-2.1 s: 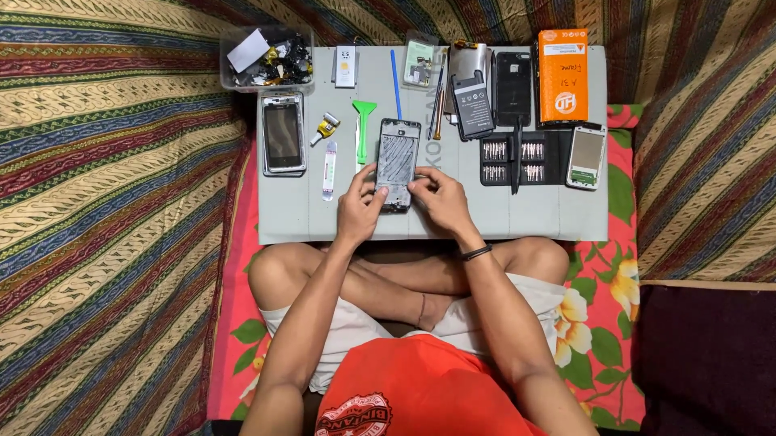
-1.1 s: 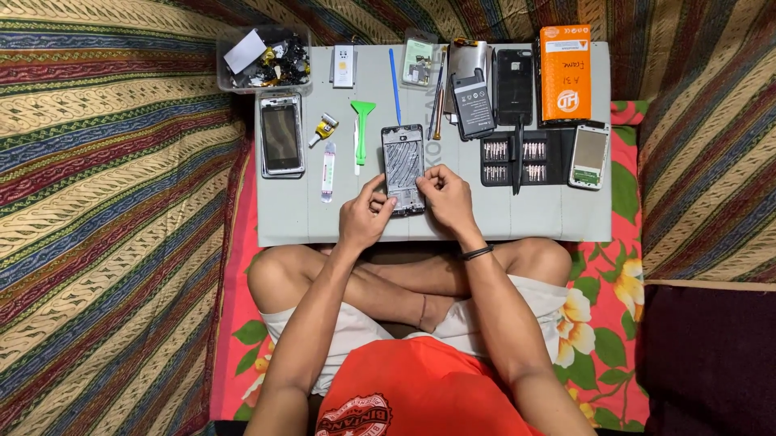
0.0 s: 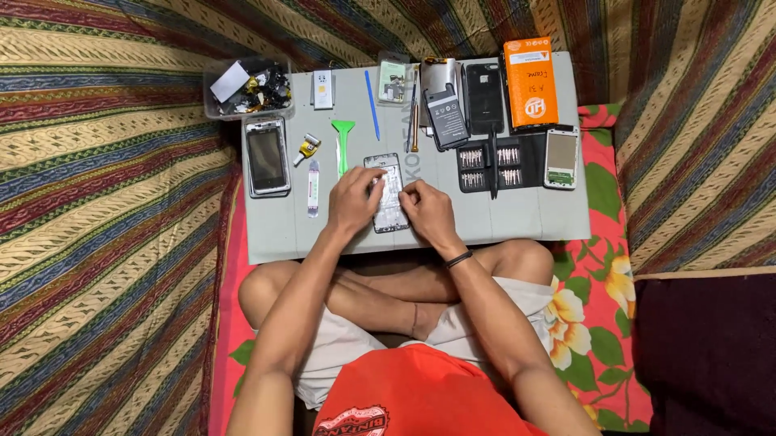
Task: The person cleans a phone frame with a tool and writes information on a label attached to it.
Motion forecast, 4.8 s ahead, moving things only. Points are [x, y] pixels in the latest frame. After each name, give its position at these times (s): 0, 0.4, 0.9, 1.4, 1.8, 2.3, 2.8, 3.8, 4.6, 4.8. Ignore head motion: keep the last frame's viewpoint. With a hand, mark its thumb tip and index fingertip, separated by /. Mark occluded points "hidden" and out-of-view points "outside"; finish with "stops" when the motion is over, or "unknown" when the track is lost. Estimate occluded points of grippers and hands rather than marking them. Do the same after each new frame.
left hand: [381, 182]/[385, 174] [400, 145]/[402, 141] [403, 141]/[402, 143] [389, 139]/[386, 141] [316, 120]/[314, 122] [310, 120]/[311, 121] [310, 151]/[305, 140] [300, 145]/[293, 135] [322, 198]/[319, 186] [324, 199]/[320, 187]
right hand: [403, 198]/[405, 194] [406, 193]/[408, 191] [406, 194]/[407, 193] [404, 193]/[405, 193] [404, 194]/[405, 193] [403, 194]/[405, 193] [404, 194]/[405, 194] [403, 194]/[405, 194] [395, 196]/[392, 186] [397, 197]/[392, 177]

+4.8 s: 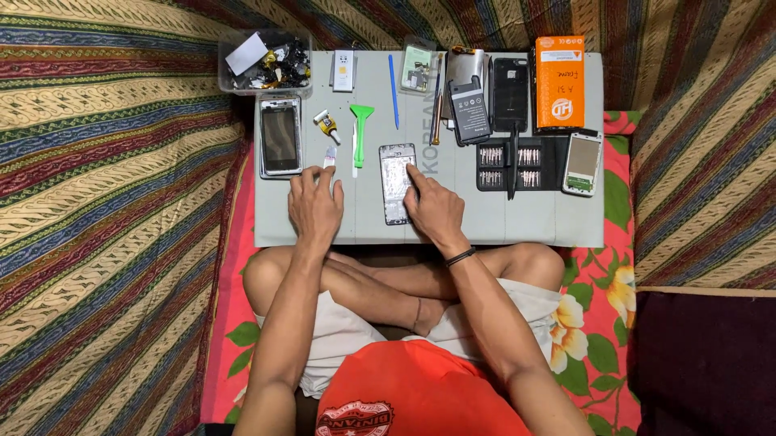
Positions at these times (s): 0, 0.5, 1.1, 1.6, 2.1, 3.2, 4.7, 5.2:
blue plastic pry stick: [394, 91] [394, 91] [394, 91] [394, 91] [386, 96] [482, 210] [434, 183] [441, 181]
left hand: [337, 184]/[334, 171] [388, 206]/[383, 189] [387, 203]/[383, 187] [387, 206]/[390, 199] [384, 206]/[392, 198] [415, 206]/[407, 199] [401, 194]/[399, 187] [401, 194]/[399, 186]
right hand: [413, 188]/[409, 168] [413, 189]/[410, 162] [415, 188]/[411, 159] [395, 119]/[402, 105] [400, 120]/[401, 110] [465, 195]/[461, 203] [420, 168]/[424, 179] [422, 168]/[424, 178]

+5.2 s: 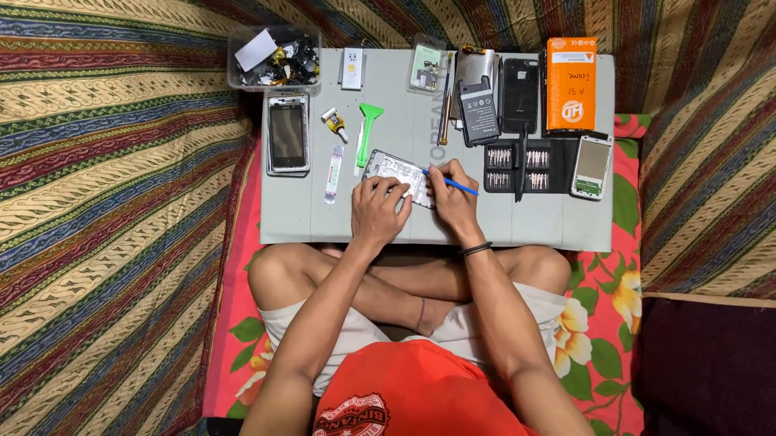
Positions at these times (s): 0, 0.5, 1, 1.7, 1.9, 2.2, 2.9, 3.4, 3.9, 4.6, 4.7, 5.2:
left hand: [409, 195]/[408, 187] [410, 194]/[408, 187] [409, 194]/[407, 187] [410, 194]/[408, 186] [410, 194]/[408, 187] [410, 194]/[408, 187] [410, 193]/[407, 186] [377, 261]/[377, 243] [369, 246]/[367, 240] [418, 157]/[424, 151] [414, 163]/[418, 159] [419, 160]/[414, 161]
right hand: [431, 169]/[433, 180] [428, 169]/[431, 179] [428, 170]/[431, 178] [432, 168]/[433, 174] [430, 169]/[432, 175] [428, 170]/[430, 175] [438, 166]/[437, 172] [437, 165]/[436, 172] [436, 167]/[435, 173] [447, 159]/[441, 165] stops

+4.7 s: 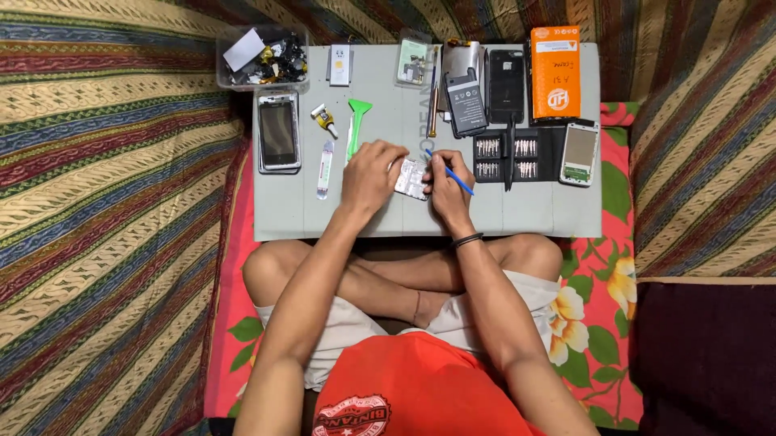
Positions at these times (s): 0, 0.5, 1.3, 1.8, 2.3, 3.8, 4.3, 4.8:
gray phone frame: [394, 173] [395, 175] [394, 173] [394, 174] [395, 174] [396, 183] [397, 188] [399, 158]
left hand: [402, 159]/[405, 155] [408, 157]/[403, 158] [403, 151]/[397, 155] [401, 149]/[400, 147] [382, 102]/[394, 98] [407, 203]/[386, 166] [416, 204]/[385, 175] [389, 158]/[377, 146]

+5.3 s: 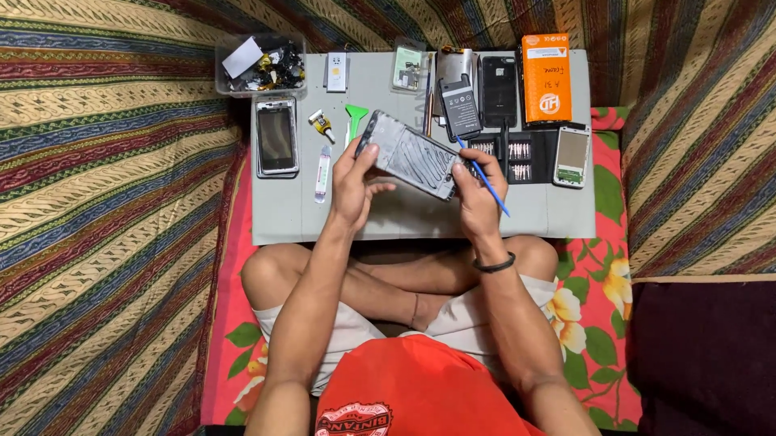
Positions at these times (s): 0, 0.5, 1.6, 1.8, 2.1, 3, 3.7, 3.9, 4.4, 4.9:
gray phone frame: [410, 156] [385, 171] [401, 176] [400, 176] [399, 176] [397, 177] [400, 177] [398, 177] [402, 178] [405, 178]
blue plastic pry stick: [483, 177] [512, 195] [408, 216] [411, 218] [409, 217] [412, 220] [411, 215] stops
left hand: [373, 147]/[377, 135] [320, 141]/[362, 115] [330, 149]/[395, 130] [328, 147]/[392, 130] [332, 147]/[393, 130] [331, 147]/[391, 131] [338, 147]/[397, 131] [337, 147]/[393, 130] [339, 146]/[397, 131] [342, 145]/[402, 132]
right hand: [457, 168]/[465, 154] [491, 200]/[482, 199] [403, 222]/[386, 207] [407, 224]/[390, 211] [406, 223]/[389, 209] [407, 227]/[391, 212] [406, 220]/[389, 204] stops

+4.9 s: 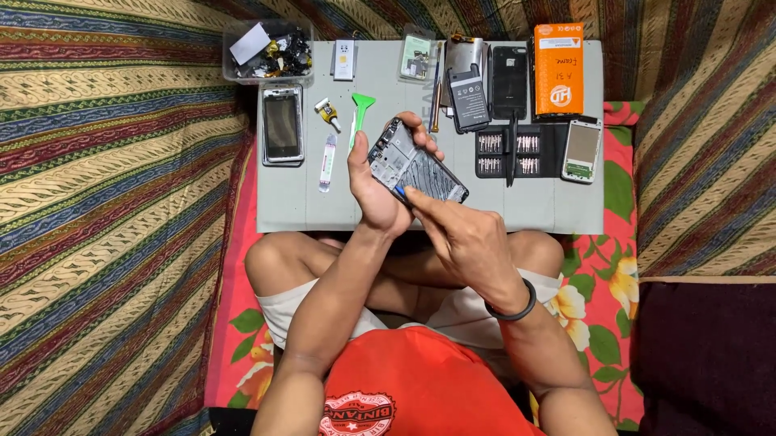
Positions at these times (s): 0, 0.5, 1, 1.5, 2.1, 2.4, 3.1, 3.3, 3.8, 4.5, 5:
left hand: [353, 132]/[413, 121] [354, 131]/[414, 119] [355, 131]/[413, 120] [354, 132]/[413, 120] [354, 133]/[412, 120] [358, 133]/[415, 120] [357, 134]/[412, 120] [355, 131]/[411, 118] [358, 134]/[413, 121] [363, 135]/[433, 120] [368, 141]/[442, 123]

